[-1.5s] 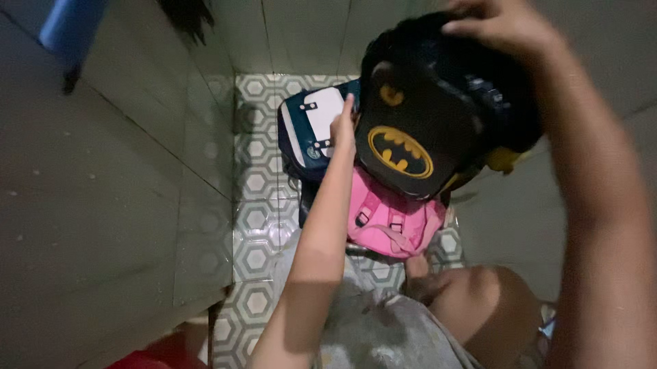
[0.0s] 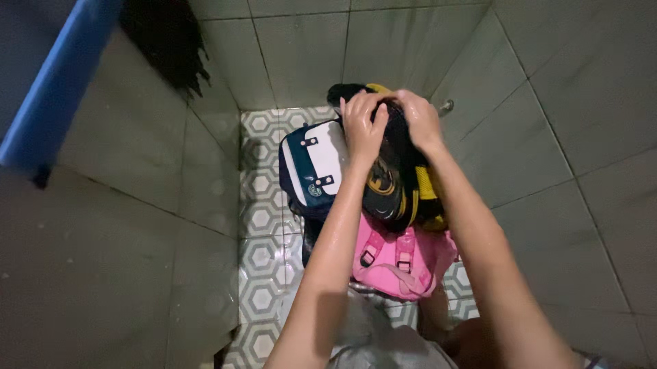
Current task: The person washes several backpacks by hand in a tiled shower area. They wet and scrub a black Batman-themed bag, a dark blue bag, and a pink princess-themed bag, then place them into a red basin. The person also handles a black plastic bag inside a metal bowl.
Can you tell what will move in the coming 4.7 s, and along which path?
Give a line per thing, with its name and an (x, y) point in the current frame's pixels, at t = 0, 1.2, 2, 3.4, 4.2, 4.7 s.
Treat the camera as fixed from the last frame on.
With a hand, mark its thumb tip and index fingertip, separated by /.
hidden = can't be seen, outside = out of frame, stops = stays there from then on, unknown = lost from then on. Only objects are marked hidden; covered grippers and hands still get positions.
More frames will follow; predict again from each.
black and yellow Batman backpack: (395, 164) (359, 146) (360, 147) (390, 140) (355, 144) (352, 143)
wooden scrub brush: hidden hidden hidden (515, 162) (390, 149) (387, 161)
left hand: (387, 107)/(387, 99) (312, 107)/(302, 97) (341, 109)/(325, 104) (388, 129)/(382, 130) (352, 143)/(354, 140) (352, 144)/(354, 140)
right hand: (404, 94)/(396, 95) (369, 121)/(370, 113) (395, 115)/(388, 115) (483, 166)/(523, 154) (367, 160)/(375, 120) (375, 173)/(382, 140)

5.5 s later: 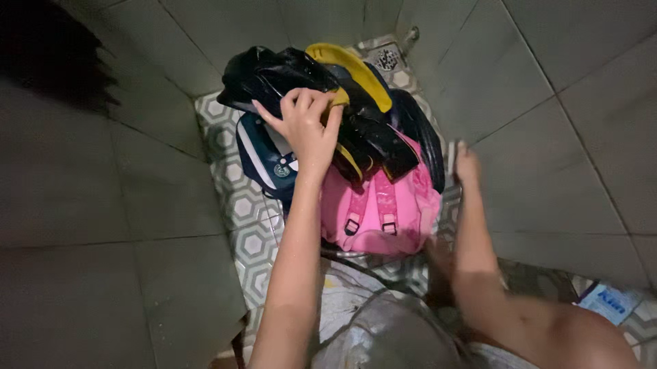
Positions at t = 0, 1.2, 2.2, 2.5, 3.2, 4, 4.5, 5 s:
black and yellow Batman backpack: (328, 108) (339, 109) (315, 105) (308, 93) (442, 63) (391, 104) (383, 90) (374, 84)
wooden scrub brush: (453, 160) (459, 218) hidden hidden hidden hidden hidden hidden
left hand: (340, 101)/(338, 100) (333, 114)/(309, 94) (300, 118)/(297, 114) (332, 102)/(263, 105) (356, 79)/(342, 87) (332, 86)/(319, 93) (313, 78)/(306, 89) (290, 81)/(287, 87)
right hand: (459, 138)/(462, 146) (405, 42)/(399, 33) (373, 126)/(366, 110) (369, 84)/(373, 95) (544, 9)/(531, 5) (484, 30)/(476, 35) (358, 117)/(358, 111) (365, 79)/(361, 70)

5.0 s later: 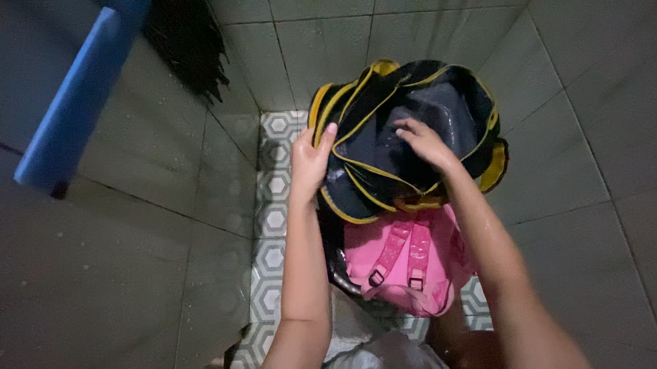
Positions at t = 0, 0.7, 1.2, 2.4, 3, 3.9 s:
black and yellow Batman backpack: (409, 138) (425, 145) (412, 155) (434, 163) (442, 162) (453, 176)
left hand: (332, 127)/(329, 131) (322, 127)/(326, 129) (314, 134)/(311, 133) (424, 141)/(410, 117) (416, 165)/(406, 148) (404, 147)/(404, 137)
right hand: (401, 132)/(397, 123) (447, 152)/(454, 124) (403, 174)/(411, 143) (446, 124)/(451, 118) (485, 116)/(487, 100) (412, 162)/(428, 137)

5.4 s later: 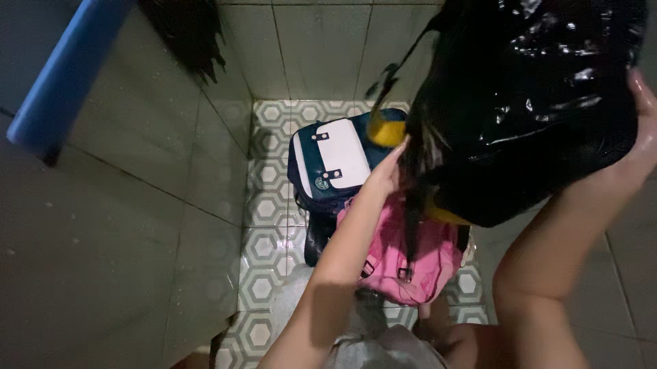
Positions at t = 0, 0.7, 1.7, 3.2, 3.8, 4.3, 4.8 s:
black and yellow Batman backpack: (518, 108) (377, 113) (362, 131) (372, 142) (360, 138) (371, 137) (350, 155)
left hand: (404, 140)/(416, 150) (276, 131)/(277, 137) (427, 155)/(397, 128) (384, 142)/(355, 126) (392, 150)/(368, 144) (380, 144)/(358, 148) (378, 156)/(358, 157)
right hand: (621, 82)/(616, 69) (456, 87)/(452, 71) (378, 90)/(399, 44) (375, 94)/(382, 69) (389, 84)/(389, 87) (407, 114)/(401, 109) (375, 114)/(376, 90)

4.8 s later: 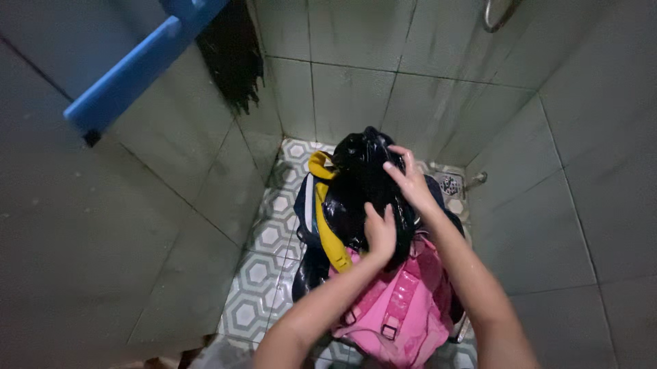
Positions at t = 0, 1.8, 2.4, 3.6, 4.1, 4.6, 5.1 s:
black and yellow Batman backpack: (364, 195) (296, 223) (216, 326) outside outside outside outside
right hand: (392, 163)/(398, 144) (308, 195)/(301, 196) (328, 239)/(328, 236) outside outside outside outside

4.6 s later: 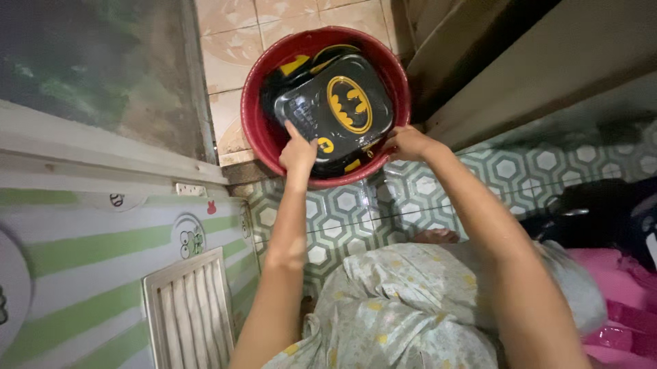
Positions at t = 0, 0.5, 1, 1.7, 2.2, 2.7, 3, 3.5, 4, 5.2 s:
black and yellow Batman backpack: (331, 111) (345, 105) (362, 103) stops
dark blue backpack with white flap: (637, 215) (637, 215) (637, 215) (637, 215) outside outside outside outside outside outside
left hand: (315, 141)/(283, 123) (386, 142)/(368, 140) (646, 215)/(626, 204) outside outside outside/(649, 137) outside outside/(650, 166) (601, 257)/(652, 227) (616, 220)/(645, 203)
right hand: (391, 162)/(384, 152) (408, 151)/(402, 140) outside outside outside outside outside outside outside (635, 249)/outside

